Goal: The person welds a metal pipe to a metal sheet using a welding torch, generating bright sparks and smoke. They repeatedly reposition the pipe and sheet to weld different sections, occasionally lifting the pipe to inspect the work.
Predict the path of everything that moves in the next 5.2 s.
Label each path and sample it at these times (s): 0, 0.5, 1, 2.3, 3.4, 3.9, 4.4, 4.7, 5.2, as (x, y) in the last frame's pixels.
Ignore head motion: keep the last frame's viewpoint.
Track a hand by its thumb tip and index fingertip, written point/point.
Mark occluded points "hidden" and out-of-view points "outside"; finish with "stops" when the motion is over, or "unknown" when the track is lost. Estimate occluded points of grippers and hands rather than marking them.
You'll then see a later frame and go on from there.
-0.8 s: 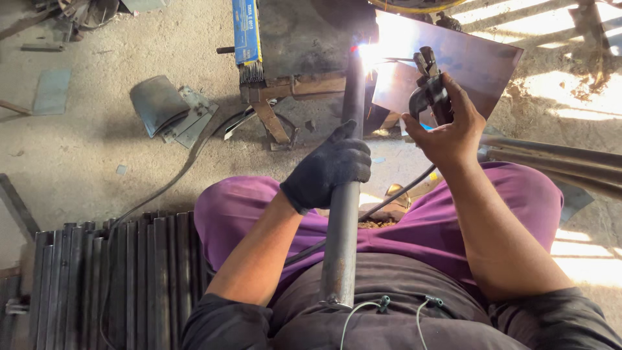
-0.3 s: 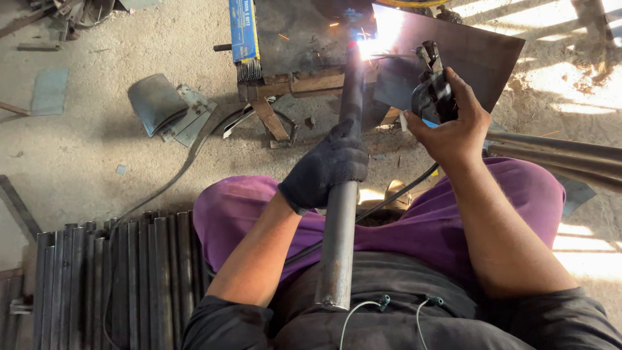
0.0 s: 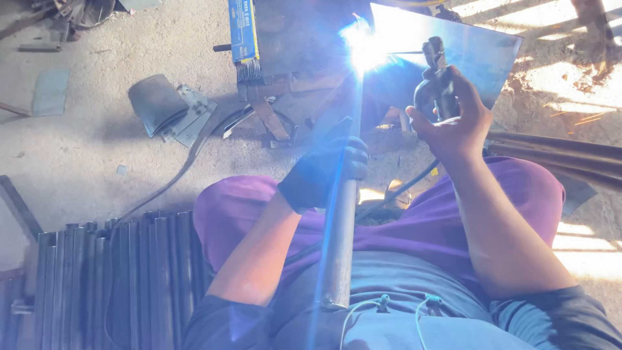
grey metal pipe: (344, 177) (342, 178) (340, 179) (339, 176) (323, 171) (250, 117) (222, 103) (229, 108) (231, 109)
black welding electrode holder: (439, 81) (435, 81) (433, 83) (429, 86) (434, 88) (424, 90) (414, 92) (410, 90) (408, 87)
dark metal sheet: (444, 58) (438, 59) (437, 60) (438, 61) (426, 56) (401, 20) (348, 7) (346, 9) (351, 12)
left hand: (354, 175)/(359, 174) (358, 182)/(360, 175) (357, 181)/(358, 175) (358, 181)/(357, 173) (343, 163)/(346, 158) (293, 106)/(276, 97) (229, 104)/(210, 91) (230, 112)/(213, 99) (231, 113)/(216, 100)
right hand: (412, 110)/(448, 70) (408, 111)/(446, 71) (407, 112)/(446, 72) (402, 114)/(437, 74) (402, 114)/(445, 74) (397, 115)/(433, 77) (388, 116)/(425, 75) (384, 114)/(422, 71) (381, 114)/(418, 71)

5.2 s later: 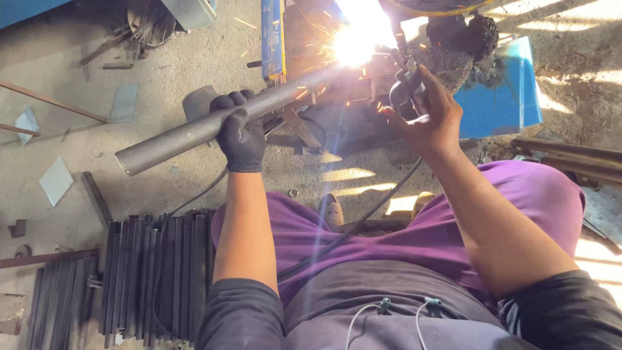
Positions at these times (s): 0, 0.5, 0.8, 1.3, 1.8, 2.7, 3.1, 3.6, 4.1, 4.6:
black welding electrode holder: (412, 84) (409, 84) (409, 85) (415, 84) (410, 84) (407, 85) (406, 85) (408, 82) (411, 80) (471, 82)
left hand: (244, 115)/(231, 104) (244, 115)/(230, 105) (244, 116)/(231, 106) (242, 113)/(230, 106) (242, 115)/(228, 105) (242, 114)/(229, 105) (242, 116)/(230, 107) (241, 116)/(227, 108) (239, 116)/(227, 105) (256, 105)/(240, 96)
right hand: (387, 111)/(421, 67) (386, 111)/(420, 68) (387, 111)/(418, 69) (391, 108)/(426, 64) (384, 110)/(420, 67) (381, 110)/(415, 67) (381, 111)/(414, 68) (384, 107)/(418, 66) (386, 107)/(419, 66) (443, 105)/(485, 63)

